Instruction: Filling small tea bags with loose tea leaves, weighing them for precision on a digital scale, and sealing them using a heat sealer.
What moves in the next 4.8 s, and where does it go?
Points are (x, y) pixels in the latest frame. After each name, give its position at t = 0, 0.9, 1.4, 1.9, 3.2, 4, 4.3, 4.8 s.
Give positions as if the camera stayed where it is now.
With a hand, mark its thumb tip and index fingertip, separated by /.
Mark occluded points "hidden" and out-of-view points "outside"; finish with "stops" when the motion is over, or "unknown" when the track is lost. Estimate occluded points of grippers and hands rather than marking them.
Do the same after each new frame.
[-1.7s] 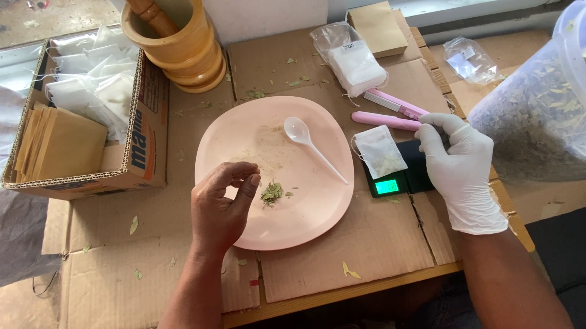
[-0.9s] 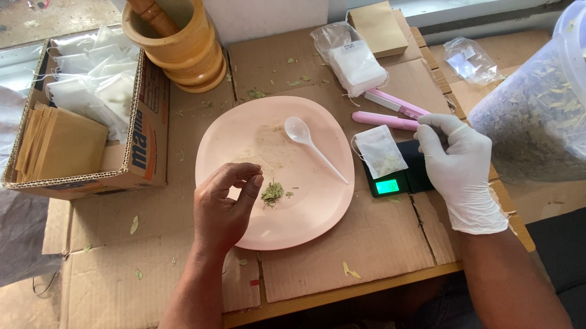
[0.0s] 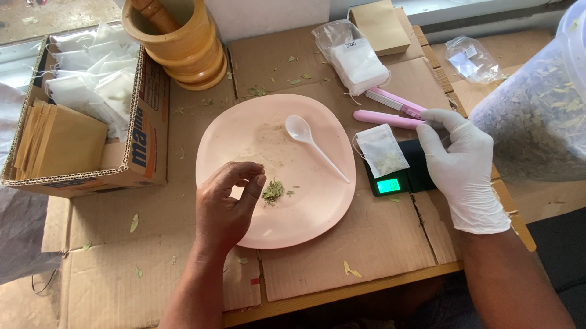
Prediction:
white tea bag with leaves: (382, 151) (380, 153) (373, 143) (263, 157) (260, 167) (256, 173) stops
left hand: (261, 177)/(262, 173) (257, 176)/(259, 172) (259, 177)/(260, 175) (263, 193)/(246, 153) (264, 176)/(250, 166) (248, 166)/(250, 171) (249, 166)/(251, 172) (263, 176)/(257, 174)
right hand: (423, 124)/(419, 115) (378, 126)/(358, 126) (387, 122)/(380, 135) (289, 139)/(285, 149) (270, 173)/(267, 156) (262, 181)/(265, 173) (270, 173)/(269, 161) (267, 175)/(267, 160)

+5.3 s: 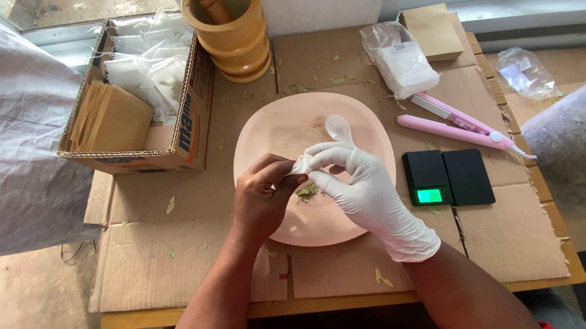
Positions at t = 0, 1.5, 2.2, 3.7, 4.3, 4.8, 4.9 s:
left hand: (306, 172)/(302, 167) (290, 166)/(296, 163) (287, 165)/(274, 142) (284, 161)/(279, 154) (291, 164)/(283, 153) (288, 162)/(278, 152) (292, 165)/(282, 155)
right hand: (302, 175)/(305, 169) (314, 169)/(306, 165) (322, 165)/(314, 163) (320, 165)/(312, 162) (313, 170)/(306, 166) (317, 163)/(307, 162) (307, 175)/(299, 171)

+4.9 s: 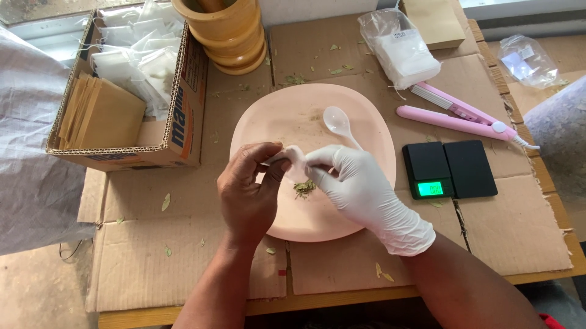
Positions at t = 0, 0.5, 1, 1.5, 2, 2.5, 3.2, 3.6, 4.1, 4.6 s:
left hand: (290, 159)/(279, 149) (289, 157)/(279, 147) (288, 155)/(277, 145) (282, 155)/(276, 140) (280, 155)/(276, 137) (288, 164)/(284, 141) (284, 154)/(281, 146) (285, 156)/(281, 150) (278, 155)/(266, 140) (273, 153)/(263, 141)
right hand: (305, 170)/(298, 166) (317, 158)/(308, 156) (312, 161)/(303, 159) (308, 165)/(301, 162) (312, 164)/(303, 162) (321, 149)/(313, 144) (319, 157)/(311, 156) (313, 164)/(306, 162) (312, 163)/(305, 159) (317, 161)/(309, 158)

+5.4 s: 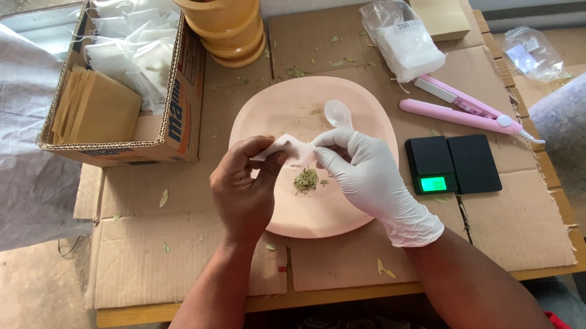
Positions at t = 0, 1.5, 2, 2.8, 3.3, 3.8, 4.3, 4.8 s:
white tea bag with leaves: (291, 151) (283, 148) (296, 160) (295, 154) (299, 163) (297, 151) (299, 154) (306, 157)
left hand: (286, 151)/(272, 140) (269, 147)/(261, 128) (296, 159)/(277, 125) (300, 156)/(286, 138) (289, 153)/(291, 150) (290, 153)/(283, 135) (288, 152)/(291, 145) (296, 156)/(287, 146)

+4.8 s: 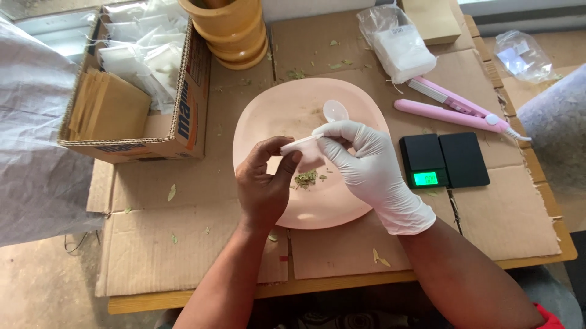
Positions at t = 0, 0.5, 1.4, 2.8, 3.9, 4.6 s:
white tea bag with leaves: (307, 153) (405, 137) (428, 141) (417, 143) stops
left hand: (297, 152)/(290, 143) (296, 153)/(291, 141) (274, 147)/(272, 138) (343, 101)/(336, 94) (309, 210)/(281, 193) (277, 148)/(277, 139)
right hand: (316, 137)/(316, 137) (425, 118)/(420, 113) (447, 124)/(440, 121) (462, 117)/(453, 110) (437, 122)/(411, 118) (423, 123)/(400, 115)

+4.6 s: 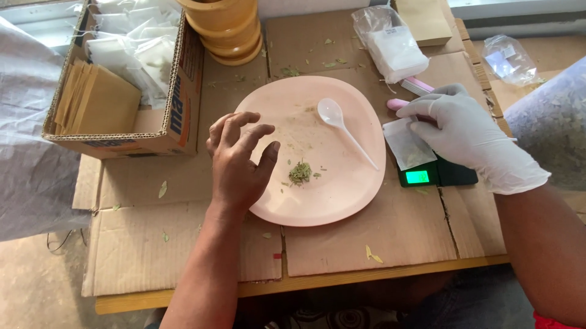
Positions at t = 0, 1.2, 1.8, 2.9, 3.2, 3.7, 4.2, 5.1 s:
white tea bag with leaves: (408, 143) (306, 140) (282, 132) (285, 135) (287, 138) (286, 139) (286, 137) (289, 134)
left hand: (272, 143)/(272, 134) (308, 167)/(287, 128) (278, 149)/(261, 126) (277, 143)/(264, 120) (278, 144)/(268, 123) (283, 144)/(276, 125) (286, 150)/(270, 119) (288, 150)/(262, 113)
right hand: (416, 120)/(393, 112) (325, 133)/(313, 123) (308, 135)/(302, 119) (304, 136)/(302, 132) (304, 132)/(301, 127) (290, 134)/(288, 129) (298, 131)/(295, 126) (299, 143)/(300, 133)

